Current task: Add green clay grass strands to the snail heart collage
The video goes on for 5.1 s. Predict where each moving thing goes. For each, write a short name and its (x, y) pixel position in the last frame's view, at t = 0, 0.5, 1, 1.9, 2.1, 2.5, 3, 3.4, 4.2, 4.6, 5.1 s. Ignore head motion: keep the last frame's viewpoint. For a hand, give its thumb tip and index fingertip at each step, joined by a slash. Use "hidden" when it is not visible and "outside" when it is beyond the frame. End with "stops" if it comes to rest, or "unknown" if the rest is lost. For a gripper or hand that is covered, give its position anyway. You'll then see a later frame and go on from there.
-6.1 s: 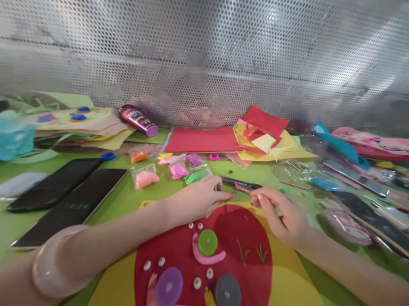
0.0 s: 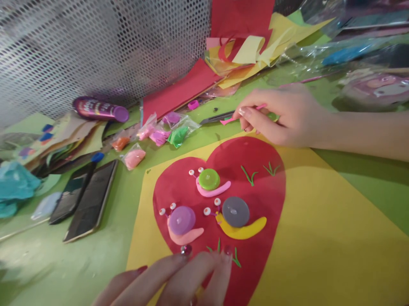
pink plastic sculpting tool: (246, 113) (245, 113) (244, 112) (241, 120) (238, 113) hidden hidden hidden hidden hidden hidden
small bag of green clay: (180, 134) (180, 134) (180, 134) (191, 123) (189, 123) (206, 128) (215, 130) (221, 131) (196, 120) (200, 124) (200, 123)
right hand: (244, 108)/(238, 119) (243, 109)/(237, 120) (246, 112)/(237, 119) (234, 132)/(235, 130) (236, 125)/(236, 121) (237, 136)/(240, 132) (239, 113)/(235, 121) (240, 113)/(230, 126) (235, 113)/(239, 115) (237, 133)/(235, 127) (257, 132)/(232, 130)

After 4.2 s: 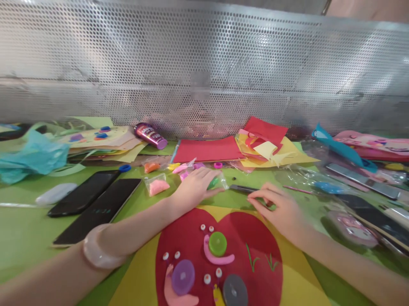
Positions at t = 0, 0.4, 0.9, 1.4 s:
left hand: (224, 189)/(223, 177) (218, 189)/(216, 178) (216, 188)/(215, 177) (217, 187)/(217, 174)
right hand: (250, 197)/(251, 198) (245, 208)/(245, 202) (259, 213)/(241, 203) (258, 213)/(240, 200)

